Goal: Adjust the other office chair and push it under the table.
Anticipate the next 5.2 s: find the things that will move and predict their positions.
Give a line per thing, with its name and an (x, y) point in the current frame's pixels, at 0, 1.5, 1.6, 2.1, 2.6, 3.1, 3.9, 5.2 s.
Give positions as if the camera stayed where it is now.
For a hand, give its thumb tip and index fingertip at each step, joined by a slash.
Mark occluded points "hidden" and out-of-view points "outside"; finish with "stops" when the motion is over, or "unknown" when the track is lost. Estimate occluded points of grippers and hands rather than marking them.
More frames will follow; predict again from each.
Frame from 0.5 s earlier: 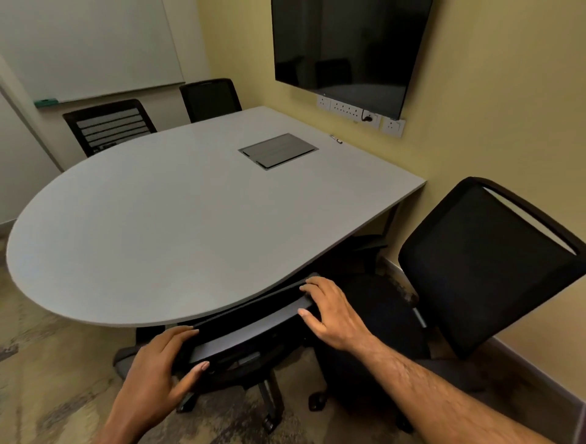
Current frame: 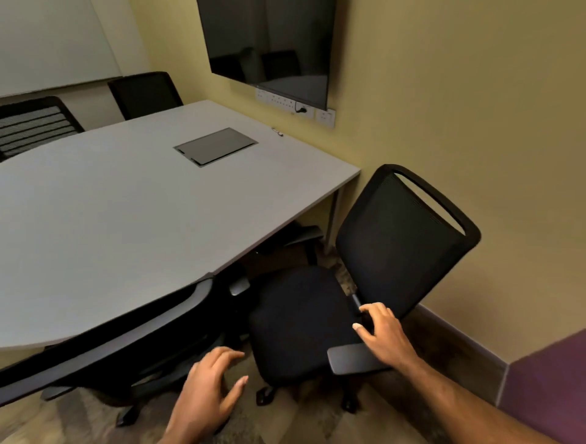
black mesh-back office chair: (366, 279) (379, 268) (381, 268) (405, 280) (396, 275) (388, 267) (345, 252) (328, 221)
left hand: (248, 382)/(245, 360) (350, 350)/(334, 351) (352, 348)/(335, 349) (355, 349)/(339, 345) (325, 320)/(312, 314) (317, 309)/(296, 308) (326, 286)/(307, 284) (322, 197)/(291, 207)
right hand: (355, 326)/(360, 310) (440, 212)/(444, 213) (442, 211)/(446, 211) (482, 230)/(486, 233) (470, 219)/(479, 230) (451, 217)/(451, 222) (403, 208)/(401, 216) (354, 187)/(352, 195)

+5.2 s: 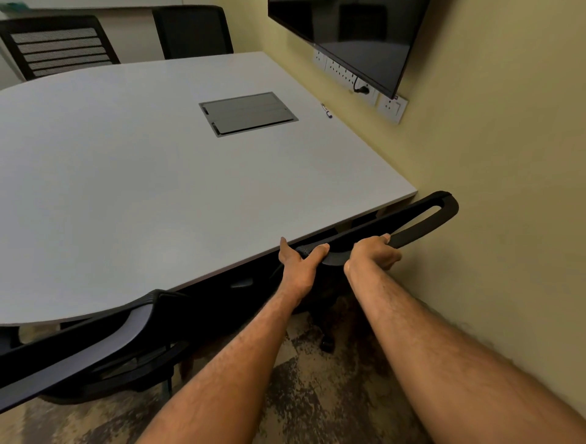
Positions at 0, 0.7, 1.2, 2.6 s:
black mesh-back office chair: (343, 252) (345, 263) (341, 264) (341, 264)
left hand: (328, 244)/(282, 239) (286, 301)/(251, 286) outside/(23, 414) outside
right hand: (386, 238)/(380, 247) (369, 241)/(359, 255) (243, 309)/(250, 310) (72, 334)/(104, 323)

